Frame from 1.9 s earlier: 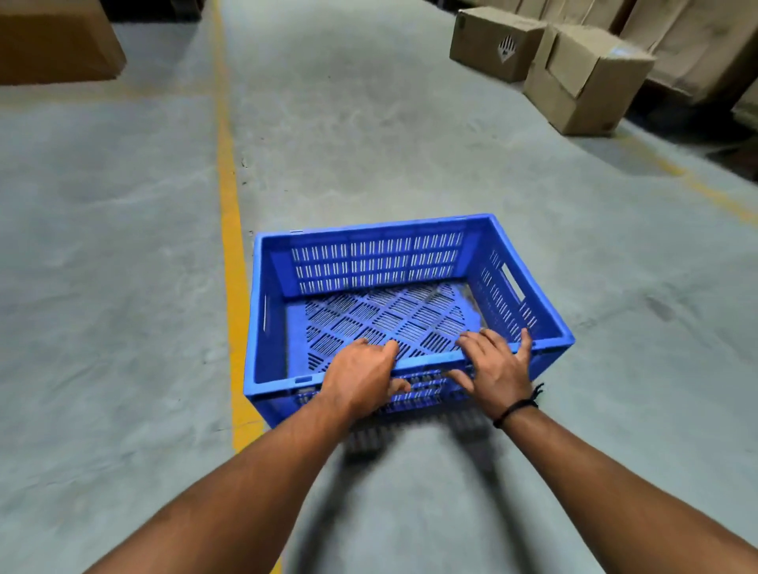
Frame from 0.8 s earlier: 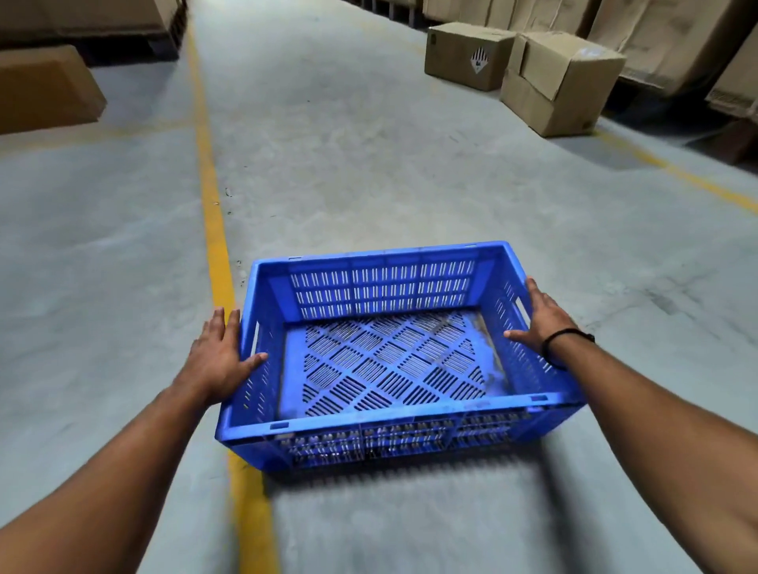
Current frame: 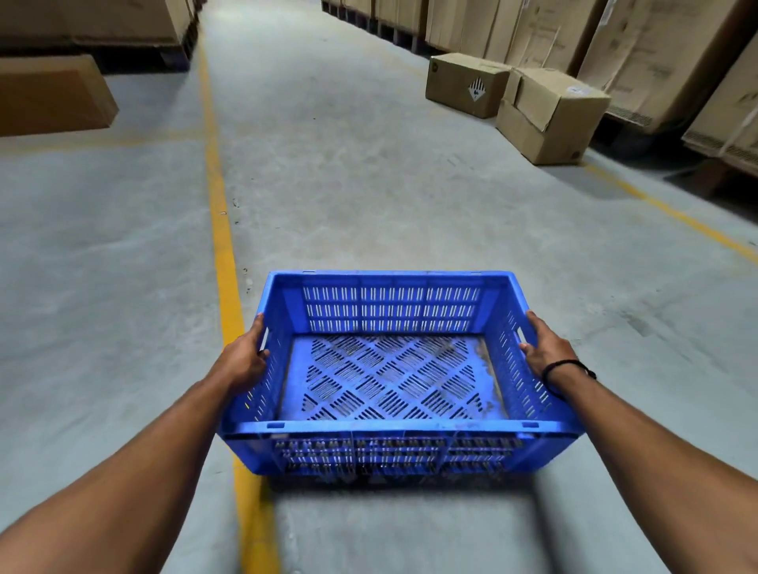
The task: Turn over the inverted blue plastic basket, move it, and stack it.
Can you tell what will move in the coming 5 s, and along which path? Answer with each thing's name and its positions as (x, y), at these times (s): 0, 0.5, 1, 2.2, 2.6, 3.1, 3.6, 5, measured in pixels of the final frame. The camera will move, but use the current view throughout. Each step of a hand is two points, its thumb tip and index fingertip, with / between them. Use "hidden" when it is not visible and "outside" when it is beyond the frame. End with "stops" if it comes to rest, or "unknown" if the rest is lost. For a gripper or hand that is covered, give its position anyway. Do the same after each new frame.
blue plastic basket with dirt stains: (394, 370) (456, 151) hidden hidden hidden hidden hidden hidden
left hand: (265, 349)/(257, 310) (172, 56)/outside unknown
right hand: (523, 345)/(532, 312) outside unknown

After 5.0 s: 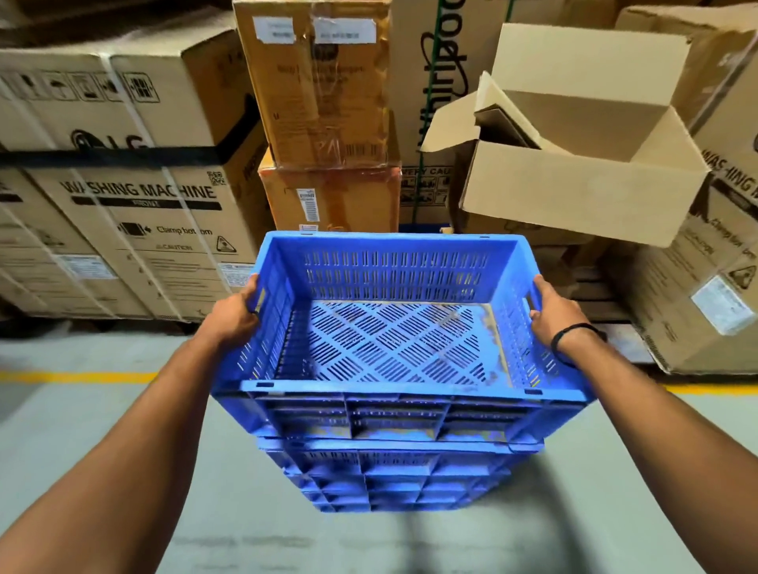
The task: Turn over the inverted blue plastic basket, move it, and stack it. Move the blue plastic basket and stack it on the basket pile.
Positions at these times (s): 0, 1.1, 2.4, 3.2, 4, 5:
blue plastic basket with dirt stains: (399, 337) (400, 350) (399, 349) (394, 352) (394, 352) hidden
left hand: (250, 319)/(254, 272) (256, 324)/(254, 277) (283, 318)/(259, 287) (280, 326)/(260, 295) (412, 533)/(419, 451) unknown
right hand: (535, 312)/(542, 275) (538, 326)/(546, 288) (500, 333)/(518, 292) (498, 340)/(520, 298) outside/(586, 522) unknown

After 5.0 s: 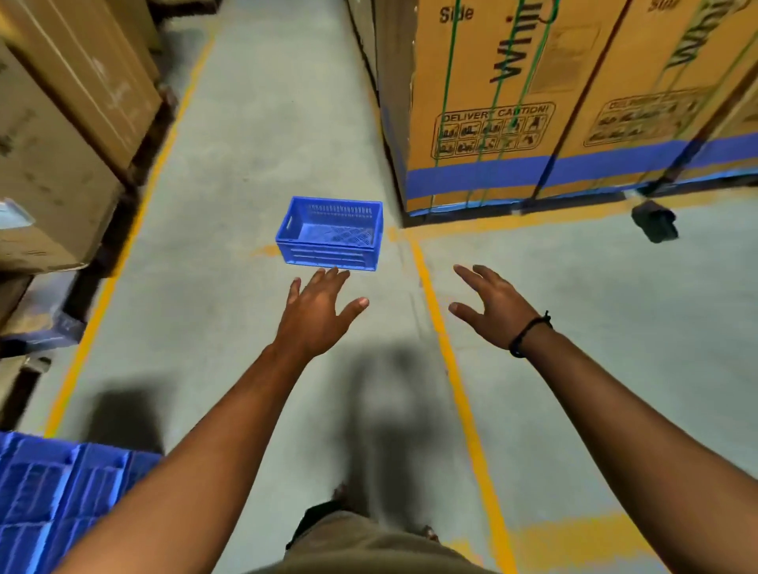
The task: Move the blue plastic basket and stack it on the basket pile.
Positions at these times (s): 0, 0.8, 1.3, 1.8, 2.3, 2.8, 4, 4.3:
blue plastic basket: (332, 233) (332, 233) (332, 233) (332, 233) (335, 238) (332, 237) (325, 233) (309, 204)
left hand: (363, 296)/(345, 269) (329, 158)/(312, 147) (304, 134)/(284, 124) (304, 186)/(296, 179) (294, 226)/(292, 216) (280, 240)/(288, 225) (277, 228)/(272, 213) (253, 200)/(247, 183)
right hand: (452, 303)/(459, 263) (406, 183)/(407, 163) (359, 142)/(357, 129) (344, 190)/(352, 187) (370, 232)/(366, 217) (374, 223)/(364, 210) (364, 212)/(365, 196) (352, 179)/(353, 161)

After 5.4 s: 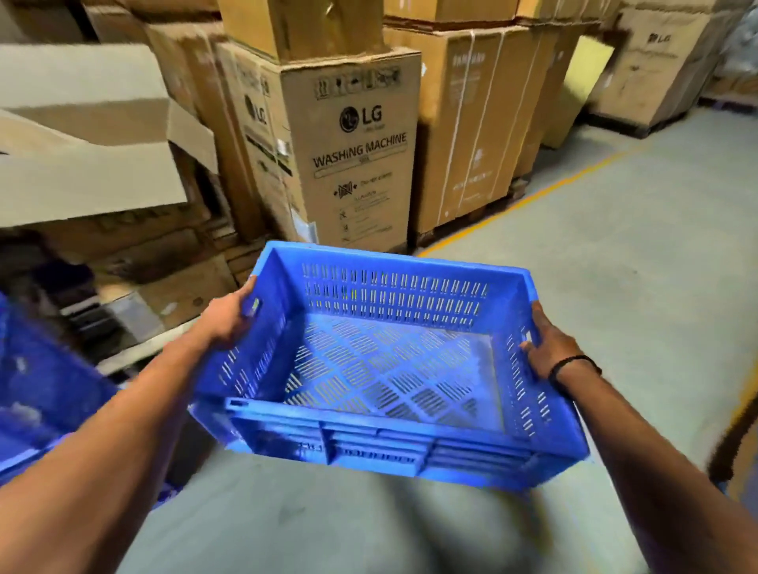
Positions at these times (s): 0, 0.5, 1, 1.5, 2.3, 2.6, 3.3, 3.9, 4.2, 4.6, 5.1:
blue plastic basket: (391, 367) (87, 377) outside outside outside outside outside outside outside outside outside
left hand: (249, 317)/(247, 273) outside outside outside outside outside outside outside outside outside outside
right hand: (525, 339)/(536, 296) (251, 283)/(259, 234) outside outside outside outside outside outside outside outside outside

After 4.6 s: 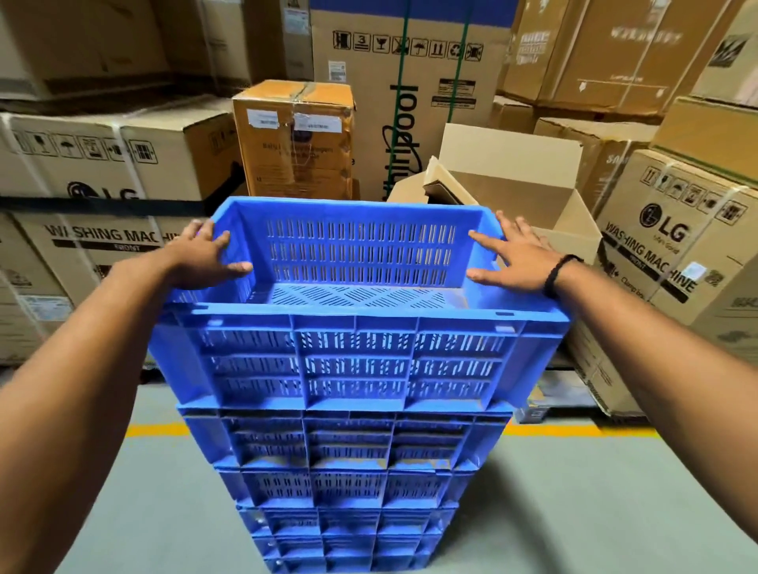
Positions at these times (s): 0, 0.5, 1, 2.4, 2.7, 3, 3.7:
left hand: (247, 266)/(222, 227) (251, 269)/(216, 236) (250, 253)/(218, 232) (238, 273)/(221, 270) (239, 275)/(221, 270) (242, 272)/(223, 261) (278, 407)/(248, 334)
right hand: (467, 278)/(473, 234) (458, 287)/(461, 257) (464, 292)/(465, 255) (469, 305)/(462, 269) (468, 301)/(466, 270) (463, 296)/(466, 270) (510, 386)/(532, 310)

